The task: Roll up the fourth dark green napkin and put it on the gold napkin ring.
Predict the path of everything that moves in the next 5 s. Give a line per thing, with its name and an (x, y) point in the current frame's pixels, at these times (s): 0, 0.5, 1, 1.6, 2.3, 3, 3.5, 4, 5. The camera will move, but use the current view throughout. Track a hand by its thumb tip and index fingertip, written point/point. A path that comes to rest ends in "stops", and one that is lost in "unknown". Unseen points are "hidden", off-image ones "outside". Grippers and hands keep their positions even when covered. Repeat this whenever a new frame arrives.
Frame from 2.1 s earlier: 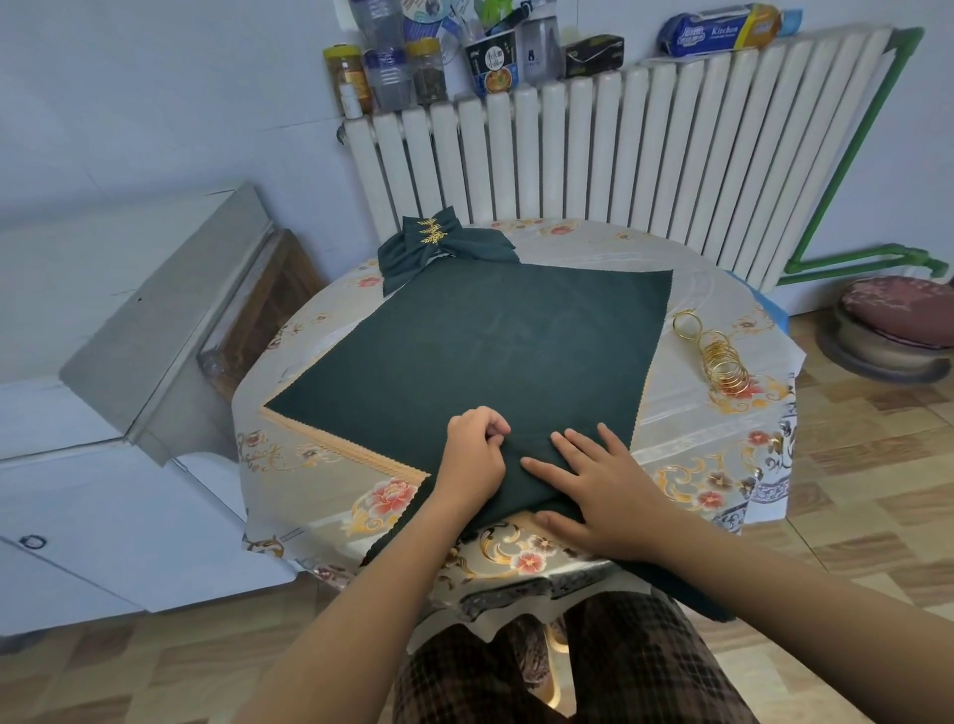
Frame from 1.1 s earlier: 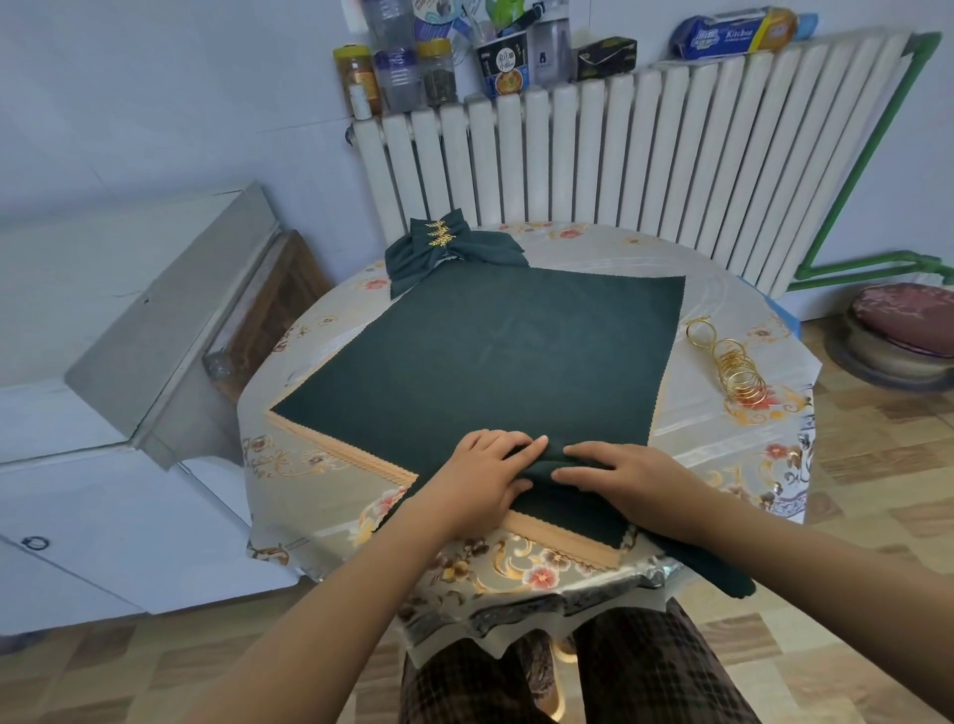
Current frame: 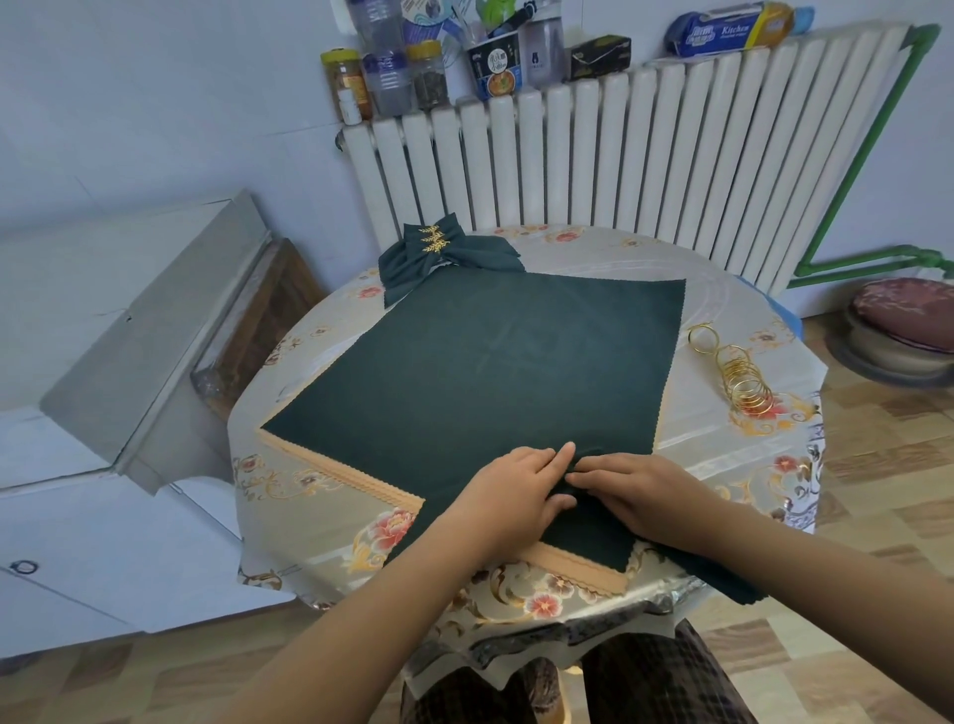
dark green napkin: (569, 478) (566, 478) (572, 472) (588, 437) (598, 428) (542, 410) (525, 407) (522, 408) (542, 411)
gold leaf napkin ring: (754, 402) (754, 402) (754, 402) (750, 401) (745, 399) (722, 422) (684, 438) (665, 437) (650, 461)
left hand: (568, 482)/(572, 430) (547, 469)/(574, 445) (564, 484)/(571, 448) (570, 444)/(570, 424) (577, 441)/(575, 419) (522, 424)/(522, 399) (501, 416)/(499, 389) (491, 420)/(489, 392) (517, 429)/(518, 399)
right hand: (590, 490)/(569, 479) (584, 504)/(573, 492) (584, 484)/(576, 480) (679, 414)/(696, 393) (734, 396)/(764, 385) (698, 436)/(710, 405) (657, 455)/(672, 420) (646, 456)/(654, 401) (623, 485)/(625, 459)

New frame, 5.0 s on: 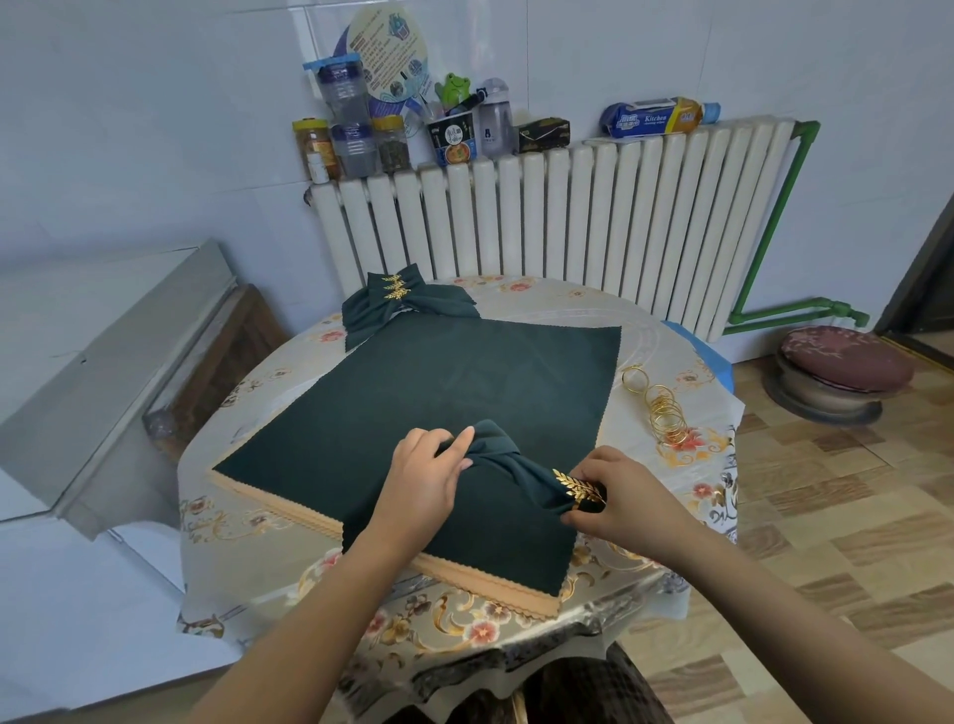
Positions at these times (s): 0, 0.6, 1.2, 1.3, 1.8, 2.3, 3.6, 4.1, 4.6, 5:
dark green napkin: (483, 445) (479, 468) (480, 465) (483, 466) (495, 472) (507, 486) (497, 512) (497, 527) (505, 517) (503, 516)
gold leaf napkin ring: (577, 488) (566, 483) (561, 477) (559, 476) (544, 482) (527, 479) (524, 498) (518, 507) (521, 504) (511, 507)
left hand: (460, 462)/(463, 434) (456, 472)/(458, 445) (458, 477)/(461, 449) (460, 479)/(463, 451) (472, 490)/(475, 463) (490, 504)/(494, 477) (484, 504)/(518, 489) (478, 515)/(518, 506) (541, 530)/(530, 473) (530, 530)/(518, 498)
right hand: (555, 512)/(556, 487) (550, 503)/(588, 484) (544, 495)/(566, 496) (538, 495)/(569, 492) (531, 503)/(543, 467) (511, 495)/(526, 482) (513, 521)/(520, 474) (516, 539)/(517, 498) (528, 522)/(518, 498) (527, 523)/(525, 500)

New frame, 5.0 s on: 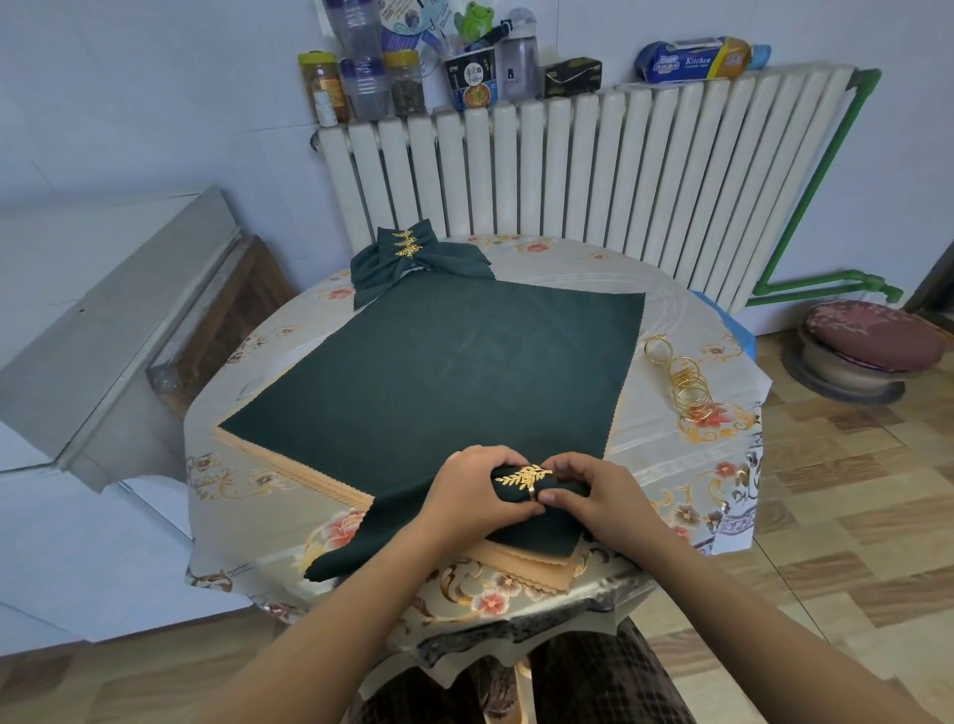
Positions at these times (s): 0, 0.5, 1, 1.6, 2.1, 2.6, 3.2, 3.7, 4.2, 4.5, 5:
dark green napkin: (516, 487) (493, 490) (473, 489) (479, 492) (490, 494) (498, 494) (486, 497) (464, 353) (422, 268) (412, 254) (411, 262)
gold leaf napkin ring: (525, 478) (482, 481) (476, 481) (477, 480) (488, 483) (493, 485) (487, 486) (463, 342) (422, 262) (411, 248) (411, 256)
left hand: (544, 502)/(532, 469) (500, 507)/(485, 449) (463, 499)/(451, 483) (485, 518)/(466, 525) (498, 488)/(496, 456) (501, 492)/(499, 451) (443, 463)/(442, 464) (415, 335)/(404, 336) (408, 273)/(387, 261) (408, 277)/(377, 244) (395, 275)/(377, 244)
right hand: (540, 495)/(539, 471) (534, 492)/(537, 467) (470, 491)/(466, 459) (478, 480)/(468, 444) (538, 457)/(537, 451) (531, 458)/(534, 453) (532, 459)/(532, 462) (509, 320)/(511, 321) (449, 277)/(456, 252) (430, 268)/(442, 233) (436, 267)/(437, 239)

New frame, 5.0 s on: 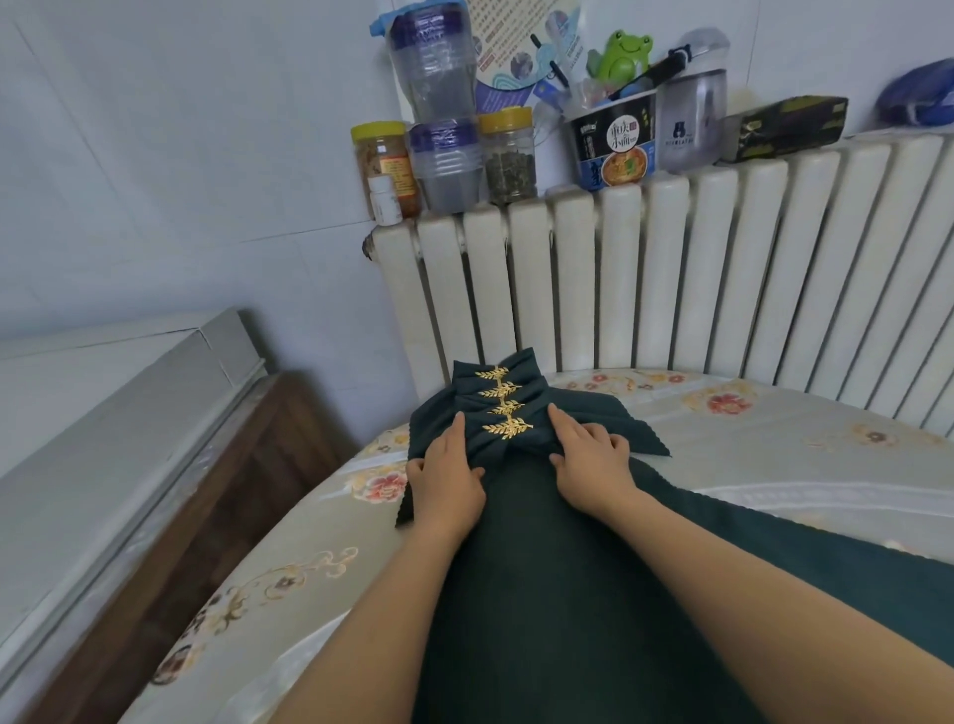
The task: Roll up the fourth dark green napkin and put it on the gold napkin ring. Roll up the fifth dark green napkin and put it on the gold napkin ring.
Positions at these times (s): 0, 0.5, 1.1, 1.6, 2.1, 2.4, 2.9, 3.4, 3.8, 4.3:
dark green napkin: (552, 620) (552, 620) (552, 620) (552, 620) (598, 622) (594, 621) (594, 619) (590, 632) (581, 709) (578, 706)
left hand: (479, 462)/(453, 406) (485, 474)/(456, 421) outside/(574, 715) unknown
right hand: (553, 449)/(553, 397) (556, 488)/(558, 424) outside unknown

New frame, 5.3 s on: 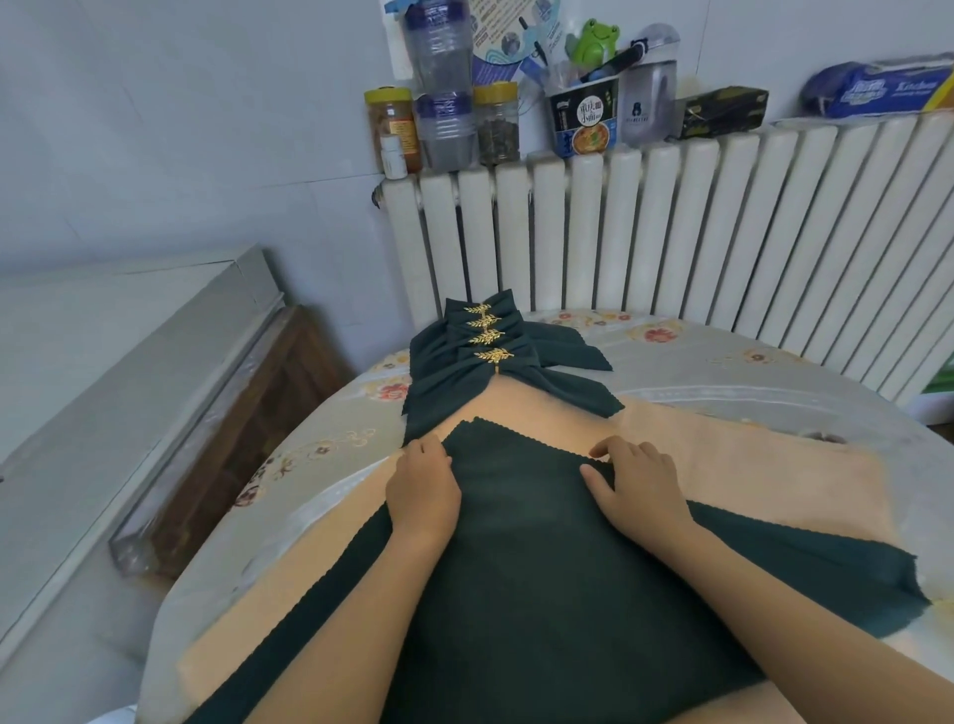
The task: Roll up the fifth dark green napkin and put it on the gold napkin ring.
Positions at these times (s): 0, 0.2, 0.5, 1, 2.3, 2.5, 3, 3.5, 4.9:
dark green napkin: (544, 575) (515, 585) (503, 585) (515, 581) (498, 600) (502, 606) (501, 614) (505, 625) (509, 674)
left hand: (441, 447)/(438, 456) (398, 466)/(400, 474) (376, 480)/(384, 466) (413, 460)/(412, 450) (464, 479)/(446, 467) (461, 479)/(444, 458) (441, 523)/(461, 512) (461, 520)/(442, 490) (446, 622)/(457, 609)
right hand: (584, 457)/(592, 446) (555, 469)/(566, 459) (553, 472)/(570, 475) (569, 473)/(610, 486) (455, 468)/(455, 453) (457, 466)/(463, 454) (486, 503)/(475, 503) (475, 499)/(474, 471) (531, 582)/(531, 570)

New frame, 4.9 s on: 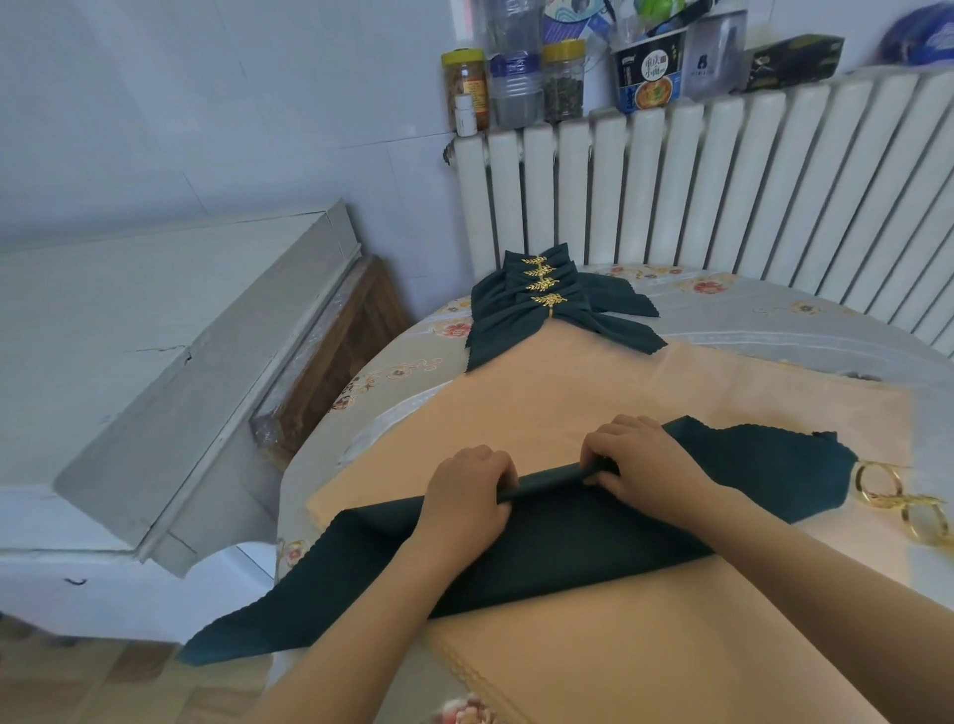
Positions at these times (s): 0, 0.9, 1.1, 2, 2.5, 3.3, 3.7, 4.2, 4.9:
dark green napkin: (555, 530) (568, 551) (577, 556) (588, 568) (699, 659) (670, 655) (652, 643) (662, 649) (748, 691)
left hand: (506, 489)/(515, 479) (532, 562)/(524, 544) (544, 584)/(531, 558) (547, 594)/(538, 597) (619, 654)/(612, 648) (597, 636)/(607, 622) (554, 636)/(537, 578) (557, 631)/(533, 604) outside
right hand: (575, 466)/(576, 459) (619, 533)/(608, 514) (648, 567)/(623, 525) (719, 483)/(660, 452) (903, 696)/(819, 611) (629, 645)/(621, 636) (585, 651)/(584, 604) (584, 650)/(578, 596) (580, 695)/(586, 598)

